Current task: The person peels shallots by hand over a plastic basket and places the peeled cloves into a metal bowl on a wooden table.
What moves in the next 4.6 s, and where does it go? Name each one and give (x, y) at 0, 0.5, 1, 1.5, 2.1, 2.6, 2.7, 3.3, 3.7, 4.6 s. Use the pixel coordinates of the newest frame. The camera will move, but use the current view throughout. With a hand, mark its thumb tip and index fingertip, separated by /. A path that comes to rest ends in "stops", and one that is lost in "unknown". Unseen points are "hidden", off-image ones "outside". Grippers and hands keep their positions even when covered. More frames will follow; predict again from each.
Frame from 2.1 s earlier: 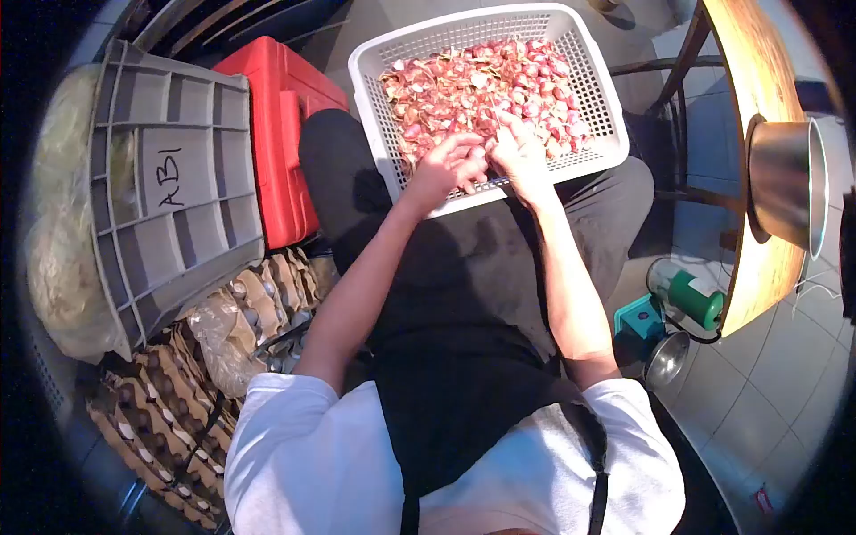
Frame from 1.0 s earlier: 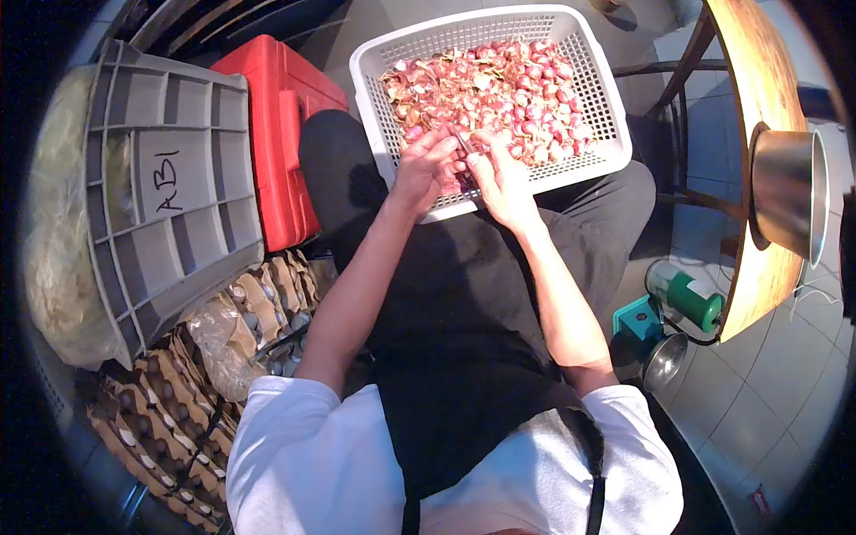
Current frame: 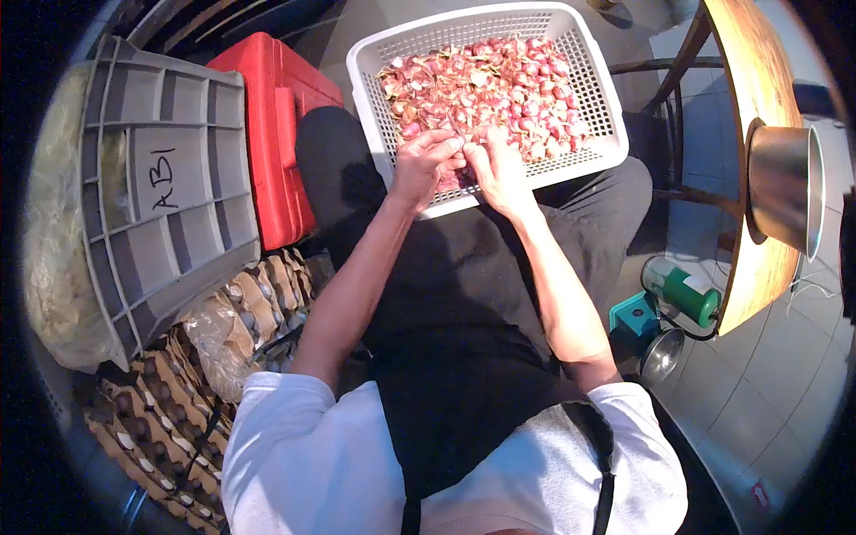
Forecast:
small paring knife: (464, 140) (467, 137) (484, 128) (485, 121) (479, 126) (460, 132) (459, 133) (466, 131) (471, 128) (477, 127)
right hand: (471, 146)/(474, 136) (470, 145)/(471, 142) (487, 134)/(478, 138) (490, 129)/(485, 121) (483, 135)/(486, 128) (472, 147)/(472, 126) (471, 147)/(472, 125) (477, 143)/(472, 130) (478, 141)/(480, 124) (482, 138)/(483, 118)

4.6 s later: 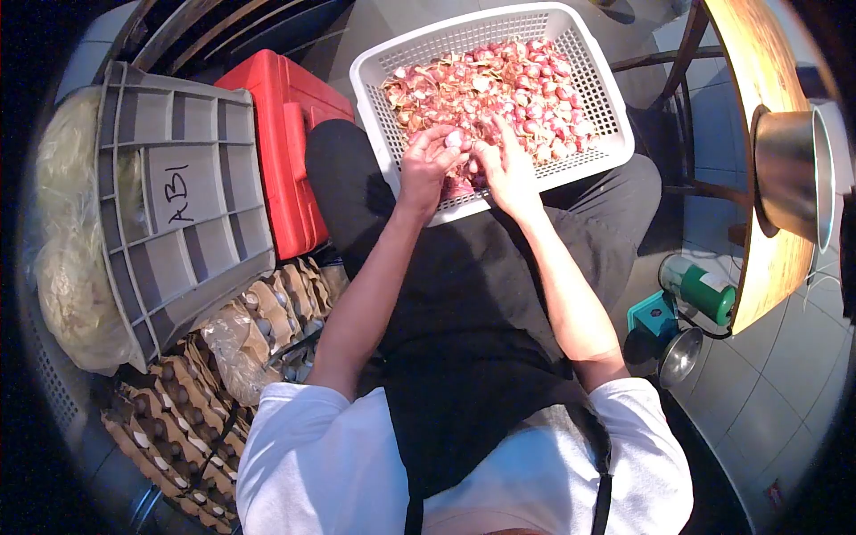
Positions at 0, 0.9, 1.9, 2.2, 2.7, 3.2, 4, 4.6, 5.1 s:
small paring knife: (479, 132) (468, 133) (473, 132) (462, 139) (466, 137) stops
right hand: (484, 143)/(485, 124) (477, 146)/(474, 128) (483, 144)/(478, 128) (474, 153)/(475, 127) (475, 152)/(472, 136) (483, 146)/(476, 128) (478, 141)/(485, 118) (476, 151)/(473, 127) (477, 148)/(471, 127)

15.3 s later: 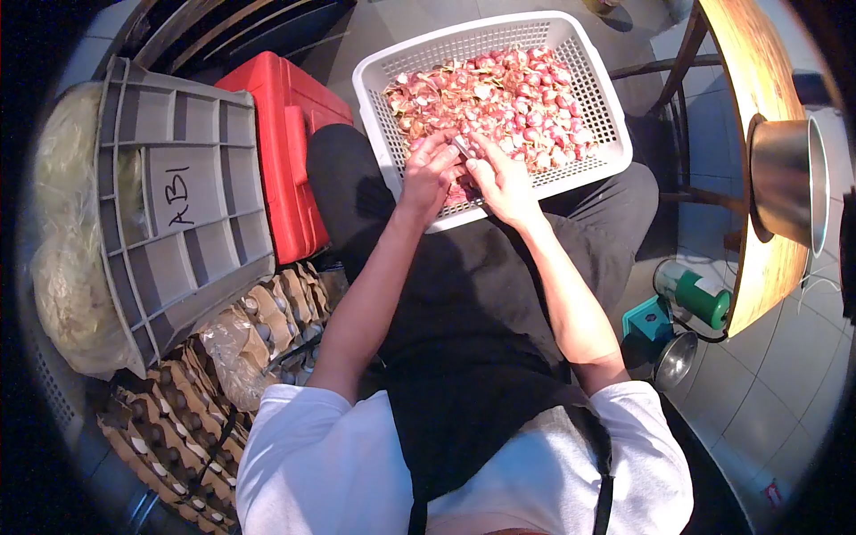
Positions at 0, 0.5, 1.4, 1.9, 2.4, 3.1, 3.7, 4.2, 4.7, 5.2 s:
small paring knife: (460, 146) (466, 141) (465, 143) (474, 144) (495, 133) hidden hidden hidden hidden (482, 142)
left hand: (453, 146)/(457, 135) (454, 149)/(458, 137) (458, 154)/(465, 147) stops
right hand: (474, 160)/(476, 134) (475, 159)/(473, 140) (474, 157)/(476, 144) (479, 154)/(477, 151) (500, 138)/(495, 129) (508, 131)/(513, 116) (584, 125)/(588, 113) (579, 128)/(584, 116) (580, 128)/(590, 114) (486, 159)/(491, 134)

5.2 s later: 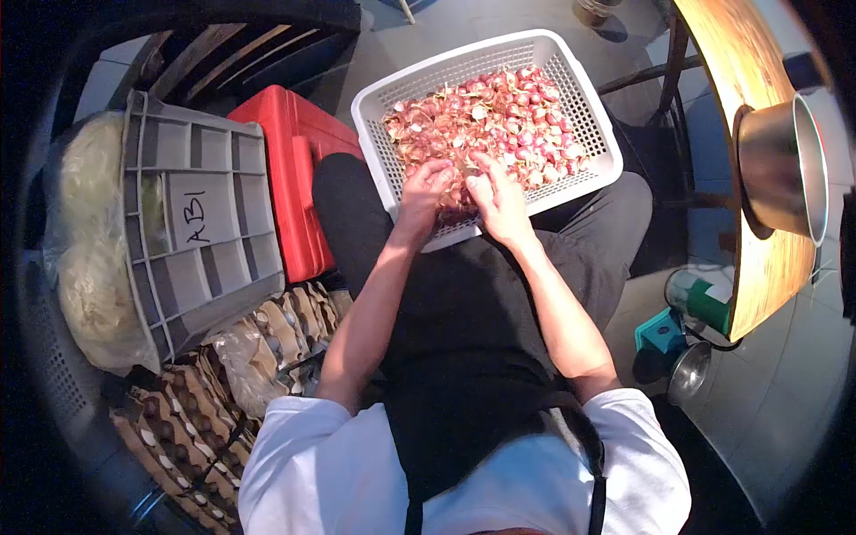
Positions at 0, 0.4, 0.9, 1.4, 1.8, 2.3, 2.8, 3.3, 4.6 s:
small paring knife: (468, 163) (478, 156) (484, 154) (469, 161) (470, 158) (470, 159) (459, 164) (456, 167) (478, 160)
small reddish shallot: (448, 171) (447, 173) (450, 169) (462, 167) (464, 166) (468, 169) (456, 168) stops
right hand: (472, 180)/(477, 156) (480, 168)/(487, 151) (485, 167)/(489, 152) (476, 174)/(471, 159) (477, 173)/(469, 161) (481, 172)/(469, 162) (470, 180)/(469, 161) (467, 183)/(467, 166) (480, 166)/(483, 162)

